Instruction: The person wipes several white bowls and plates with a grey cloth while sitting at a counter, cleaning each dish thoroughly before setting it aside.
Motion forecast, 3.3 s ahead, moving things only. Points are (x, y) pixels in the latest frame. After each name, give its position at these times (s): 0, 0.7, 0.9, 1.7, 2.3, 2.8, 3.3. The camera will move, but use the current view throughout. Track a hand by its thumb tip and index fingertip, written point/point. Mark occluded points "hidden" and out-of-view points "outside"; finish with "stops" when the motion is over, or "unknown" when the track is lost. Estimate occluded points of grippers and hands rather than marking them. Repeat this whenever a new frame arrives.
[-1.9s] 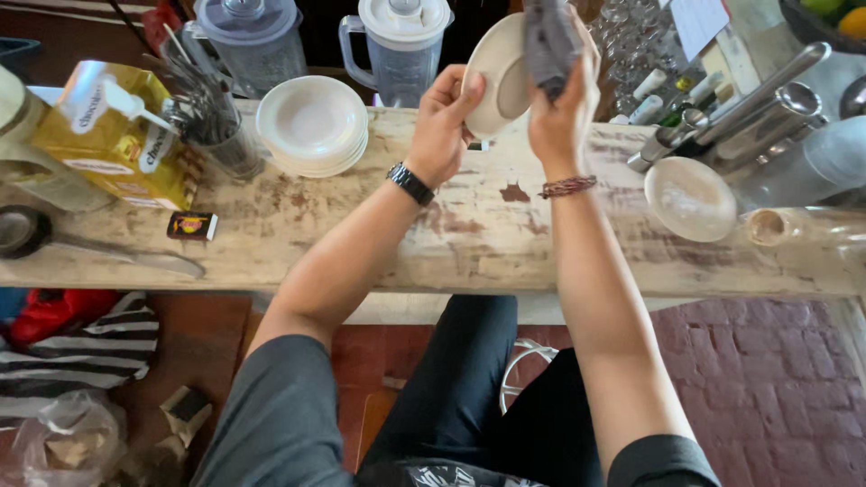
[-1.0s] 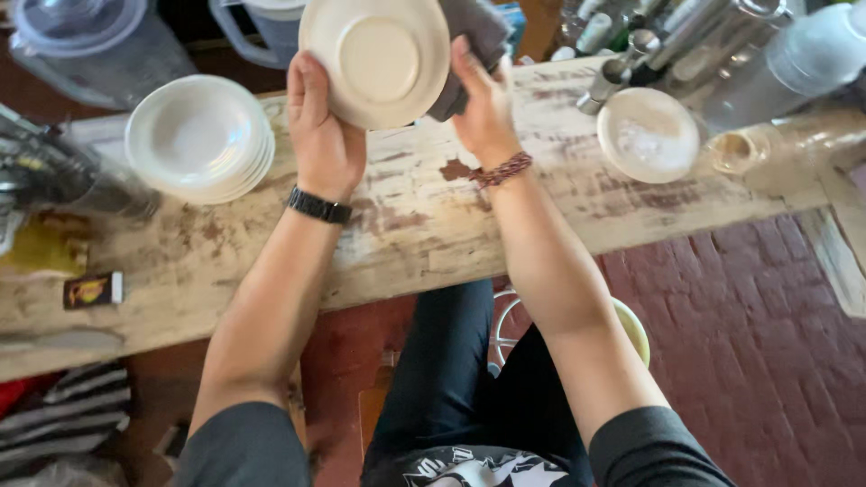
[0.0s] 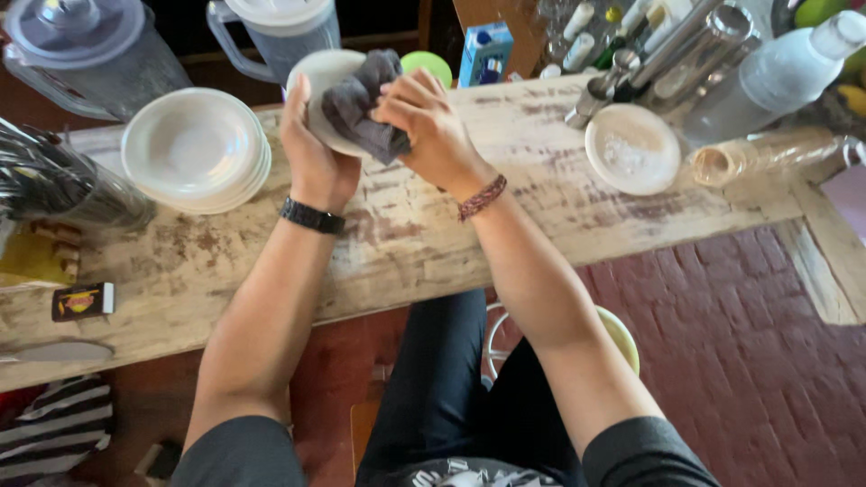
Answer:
grey cloth: (363, 106) (437, 89) (456, 89) (445, 126) (418, 162) (461, 105) (452, 106)
small white plate: (338, 100) (354, 106) (382, 113) (389, 114) (386, 118) (392, 118) (381, 120)
left hand: (300, 75)/(341, 64) (290, 101)/(301, 72) (337, 115)/(329, 85) (340, 106)/(335, 87) (339, 92)/(348, 89) (333, 104)/(338, 93) (319, 106)/(332, 104)
right hand: (381, 129)/(382, 113) (460, 53)/(472, 27) (449, 70)/(431, 52) (442, 79)/(424, 60) (412, 92)/(411, 96) (484, 71)/(456, 66) (470, 75)/(451, 72)

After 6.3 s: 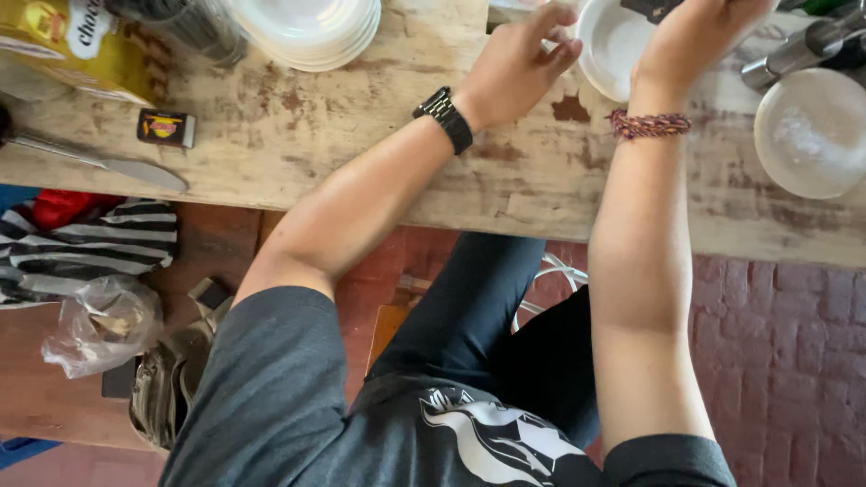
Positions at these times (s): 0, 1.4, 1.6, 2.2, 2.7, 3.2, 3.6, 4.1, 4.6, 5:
grey cloth: (652, 8) outside outside outside outside outside outside outside outside outside
white shallow dish: (304, 8) (304, 8) outside outside outside outside outside outside outside outside
left hand: (577, 43)/(572, 16) outside outside outside (576, 19)/outside (588, 45)/outside outside outside outside outside
right hand: outside outside outside outside outside outside outside (512, 20)/outside outside outside

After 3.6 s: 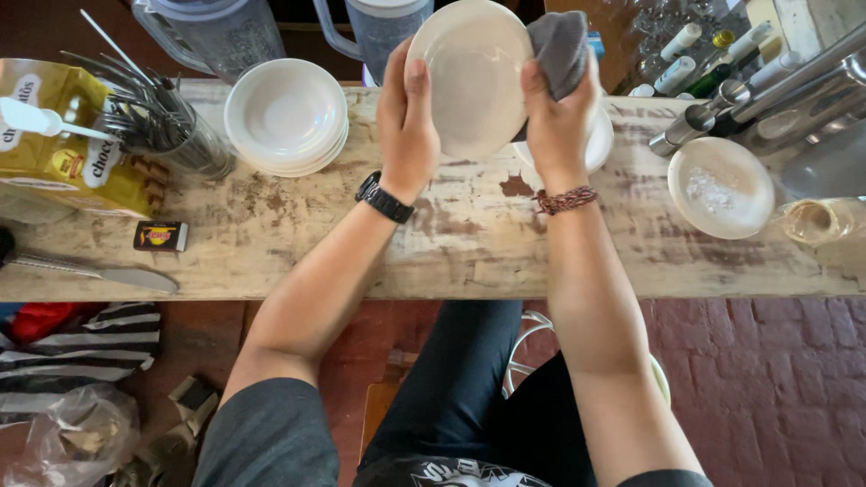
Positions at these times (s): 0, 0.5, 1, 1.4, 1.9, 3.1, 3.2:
grey cloth: (559, 50) (447, 92) (554, 39) (540, 48) (548, 63) (629, 73) (626, 69)
white shallow dish: (470, 77) (457, 64) (466, 79) (464, 81) (444, 54) (512, 124) (518, 124)
left hand: (416, 66)/(427, 37) (392, 66)/(419, 44) (400, 68)/(425, 58) (411, 61)/(432, 52) (392, 53)/(404, 33) (489, 111)/(474, 85) (490, 116)/(477, 90)
right hand: (527, 68)/(550, 44) (455, 128)/(440, 67) (563, 68)/(570, 31) (534, 81)/(510, 59) (582, 39)/(578, 33) (675, 61)/(720, 52) (673, 63)/(716, 46)

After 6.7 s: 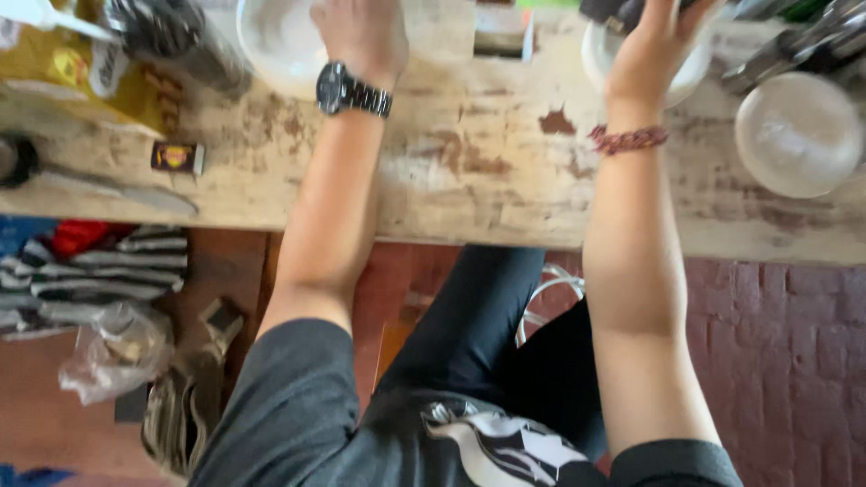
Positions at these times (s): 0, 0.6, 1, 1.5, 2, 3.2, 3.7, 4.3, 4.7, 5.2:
grey cloth: (620, 12) outside outside outside outside (597, 11) (595, 4) (587, 19) (580, 14) (598, 1)
white shallow dish: (300, 32) (334, 5) (344, 1) outside outside (522, 20) (542, 29) (543, 35) (540, 32) (534, 32)
left hand: (383, 4)/outside outside outside (574, 20)/(672, 35) (579, 39)/(616, 5) outside/(455, 10) (530, 14)/outside (530, 12)/outside (522, 9)/outside outside
right hand: outside outside outside outside outside outside outside outside outside (568, 5)/outside

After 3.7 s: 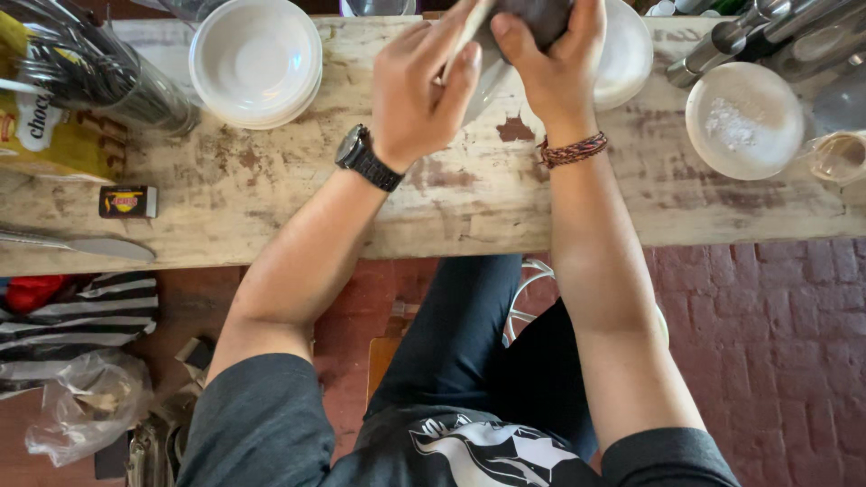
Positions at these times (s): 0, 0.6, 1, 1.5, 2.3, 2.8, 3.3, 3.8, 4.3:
grey cloth: (530, 24) (527, 36) (520, 32) (534, 20) (527, 18) (539, 18) (538, 15) outside outside
white shallow dish: (476, 57) (480, 61) (476, 59) (471, 59) (476, 55) (482, 59) (492, 61) (497, 57) (495, 47)
left hand: (466, 41)/outside (466, 38)/outside (459, 36)/outside (455, 25)/outside (457, 34)/outside (464, 42)/outside (471, 50)/outside (480, 53)/outside (481, 52)/outside
right hand: (503, 19)/outside (552, 1)/outside (543, 8)/outside (506, 25)/outside (527, 26)/outside (520, 27)/outside outside outside outside

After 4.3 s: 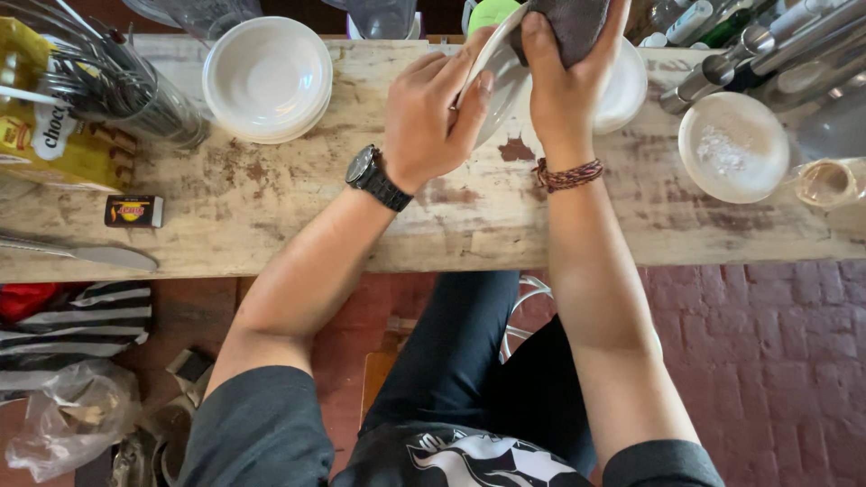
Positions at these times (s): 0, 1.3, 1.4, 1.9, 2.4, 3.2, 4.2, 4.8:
grey cloth: (563, 27) (583, 26) (588, 23) (585, 28) (568, 6) (574, 29) (550, 4) (539, 7)
white shallow dish: (498, 73) (504, 62) (508, 62) (504, 72) (497, 70) (522, 44) (588, 66) (628, 62)
left hand: (485, 78)/(492, 26) (495, 73)/(503, 14) (496, 75)/(505, 17) (490, 81)/(498, 28) (488, 78)/(497, 31) (482, 44)/(482, 20) (546, 64)/(546, 31) (521, 30)/(586, 16)

